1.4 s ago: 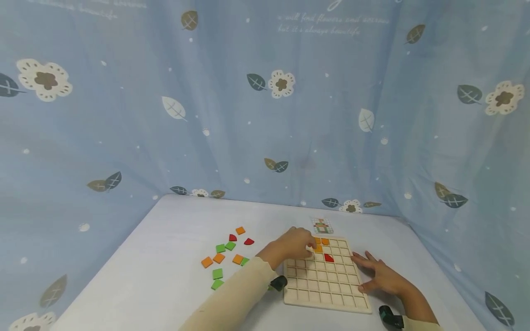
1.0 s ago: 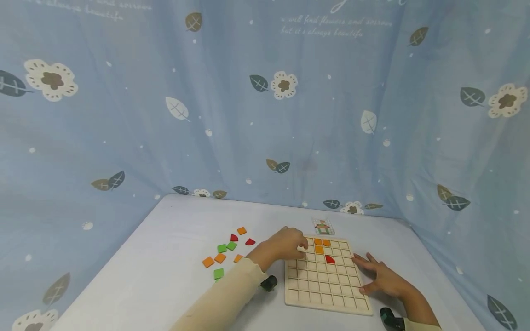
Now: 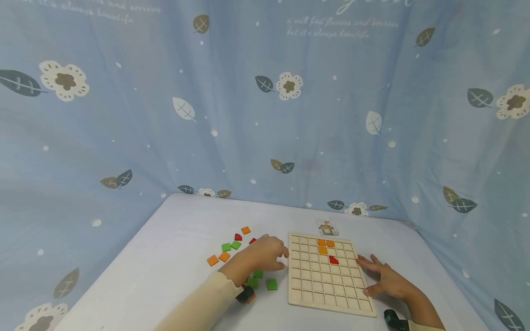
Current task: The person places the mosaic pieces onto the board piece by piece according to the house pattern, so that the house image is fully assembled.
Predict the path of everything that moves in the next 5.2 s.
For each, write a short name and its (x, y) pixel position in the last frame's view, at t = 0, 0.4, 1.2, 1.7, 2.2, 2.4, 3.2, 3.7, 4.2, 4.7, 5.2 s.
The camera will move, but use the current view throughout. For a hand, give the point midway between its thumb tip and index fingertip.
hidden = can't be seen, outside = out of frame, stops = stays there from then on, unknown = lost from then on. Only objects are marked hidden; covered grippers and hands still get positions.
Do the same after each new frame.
green square tile: (272, 284) (272, 284) (273, 283) (275, 281) (276, 279) (279, 274) (304, 264) (315, 262) (323, 259) stops
left hand: (284, 266) (280, 279) (272, 291) (275, 288) (275, 287) (277, 282) (305, 271) (316, 270) (326, 266) stops

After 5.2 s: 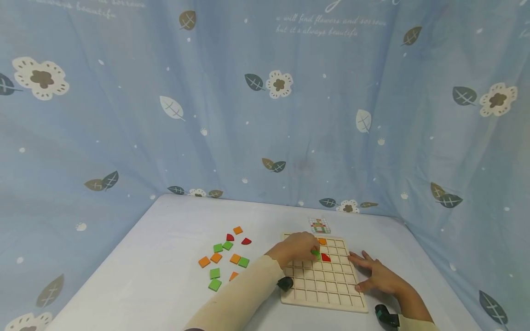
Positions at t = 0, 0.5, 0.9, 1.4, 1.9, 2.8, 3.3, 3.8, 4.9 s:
left hand: (317, 261) (318, 261) (318, 262) (317, 262) (317, 261) (305, 261) (290, 262) (278, 269) (252, 278)

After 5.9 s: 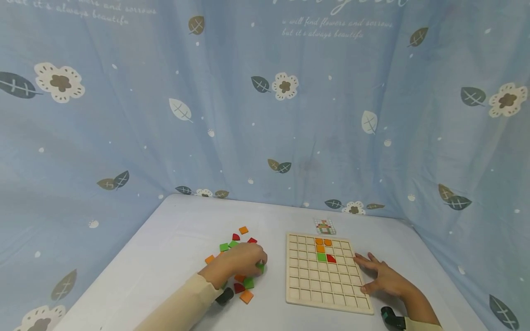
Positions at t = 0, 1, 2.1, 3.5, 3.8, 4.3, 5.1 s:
green square tile: (262, 267) (283, 260) (307, 253) (314, 252) stops
left hand: (260, 274) (283, 267) (309, 257) stops

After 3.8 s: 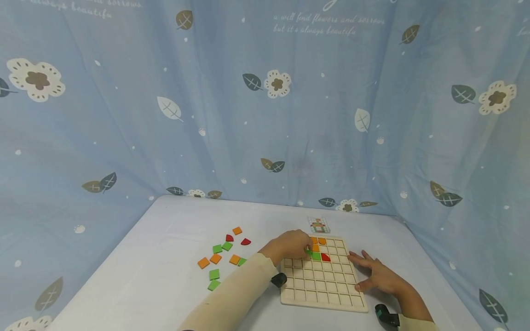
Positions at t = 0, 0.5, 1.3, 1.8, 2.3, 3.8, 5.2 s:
left hand: (310, 259) (310, 260) (307, 259) (295, 261) (281, 261) (246, 269) (240, 269)

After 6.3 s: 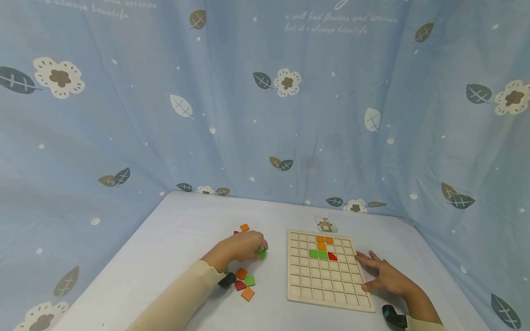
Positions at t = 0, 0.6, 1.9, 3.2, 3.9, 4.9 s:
red quarter-circle tile: (236, 233) (236, 233) (239, 235) (241, 233) (265, 234) (287, 240)
left hand: (261, 258) (272, 260) (242, 243) (241, 240) (264, 240) (289, 246)

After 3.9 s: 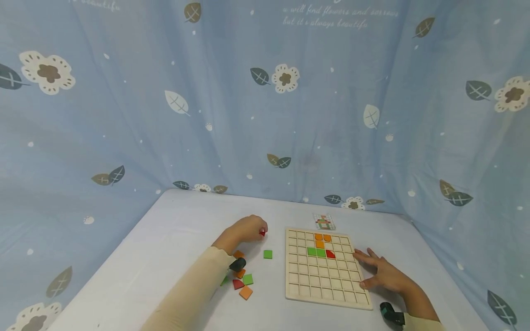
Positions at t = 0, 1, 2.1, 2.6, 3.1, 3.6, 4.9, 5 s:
red quarter-circle tile: (263, 233) (285, 238) (300, 243) (303, 245) (303, 246) stops
left hand: (262, 238) (287, 245) (301, 251) (306, 253) (306, 254) (305, 255) (288, 249) (284, 247)

